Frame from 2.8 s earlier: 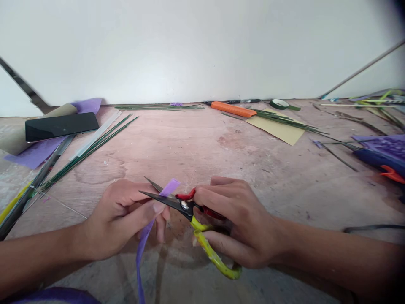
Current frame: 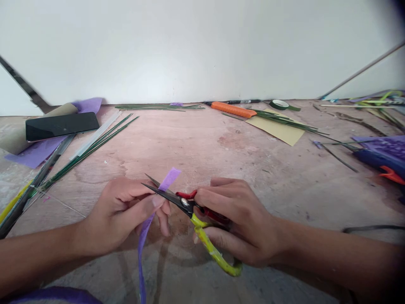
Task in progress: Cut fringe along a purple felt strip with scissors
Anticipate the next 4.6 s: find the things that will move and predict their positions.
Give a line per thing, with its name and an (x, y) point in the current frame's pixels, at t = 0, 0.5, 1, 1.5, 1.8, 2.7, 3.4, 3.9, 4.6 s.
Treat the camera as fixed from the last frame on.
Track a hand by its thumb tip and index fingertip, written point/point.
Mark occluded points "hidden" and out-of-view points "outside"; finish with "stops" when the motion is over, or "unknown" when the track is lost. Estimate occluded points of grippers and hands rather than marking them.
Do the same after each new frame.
long purple felt strip: (140, 254) (141, 256) (141, 255) (143, 256) (142, 258) (141, 260) (141, 263) (140, 262) (143, 261)
left hand: (166, 195)/(170, 221) (167, 199)/(174, 223) (165, 195)/(175, 216) (167, 196)/(173, 222) (168, 198)/(175, 222) (164, 192)/(175, 215) (163, 192)/(169, 212) (160, 189)/(170, 209) (166, 196)/(169, 224)
right hand: (195, 229)/(215, 226) (195, 229)/(214, 226) (194, 224)/(212, 222) (193, 226)/(212, 223) (193, 228)/(214, 226) (193, 218)/(210, 219) (193, 219)/(209, 220) (193, 221)/(212, 220) (196, 226)/(214, 223)

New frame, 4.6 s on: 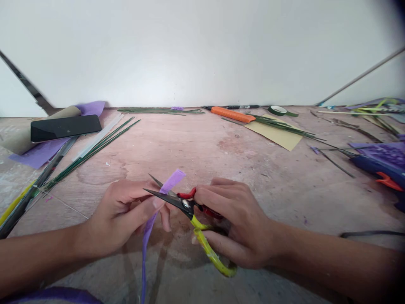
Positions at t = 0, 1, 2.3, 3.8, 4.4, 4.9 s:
left hand: (166, 197)/(169, 225) (164, 199)/(172, 218) (164, 200)/(174, 219) (164, 198)/(176, 214) (164, 201)/(172, 223) (165, 205)/(170, 225)
right hand: (195, 227)/(213, 224) (194, 226)/(213, 226) (192, 231)/(213, 227) (193, 225)/(210, 222) (194, 231)/(214, 227) (193, 235)/(214, 229)

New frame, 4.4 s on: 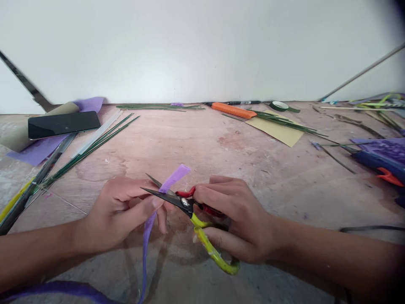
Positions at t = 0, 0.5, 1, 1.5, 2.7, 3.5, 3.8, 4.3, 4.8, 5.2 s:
left hand: (164, 197)/(172, 219) (166, 201)/(170, 221) (163, 197)/(173, 215) (165, 197)/(174, 216) (160, 192)/(168, 208) (164, 195)/(170, 217) (165, 195)/(174, 219) (164, 193)/(169, 214) (165, 194)/(164, 223) (167, 195)/(172, 216)

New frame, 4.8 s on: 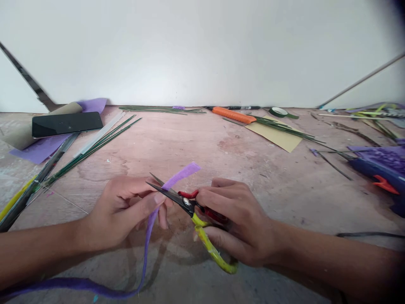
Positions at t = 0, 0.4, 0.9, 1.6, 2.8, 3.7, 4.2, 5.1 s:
left hand: (167, 195)/(166, 223) (169, 195)/(173, 216) (164, 189)/(168, 212) (165, 196)/(173, 216) (167, 195)/(171, 216) (167, 194)/(171, 216) (167, 193)/(174, 211) (168, 194)/(170, 216)
right hand: (196, 226)/(215, 226) (195, 228)/(216, 226) (194, 220)/(211, 221) (194, 224)/(213, 224) (195, 223)/(213, 222) (193, 224)/(213, 224) (193, 221)/(209, 220) (192, 221)/(211, 223)

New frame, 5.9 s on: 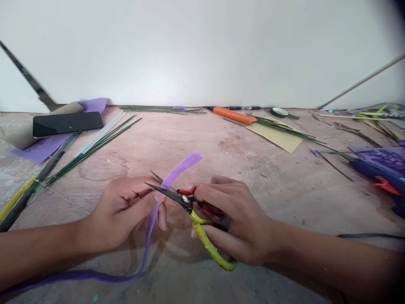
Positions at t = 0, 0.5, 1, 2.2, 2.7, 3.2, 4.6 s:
left hand: (166, 191)/(167, 219) (167, 196)/(171, 220) (168, 195)/(178, 215) (166, 191)/(167, 220) (166, 196)/(175, 216) (165, 189)/(168, 213) (164, 190)/(169, 211)

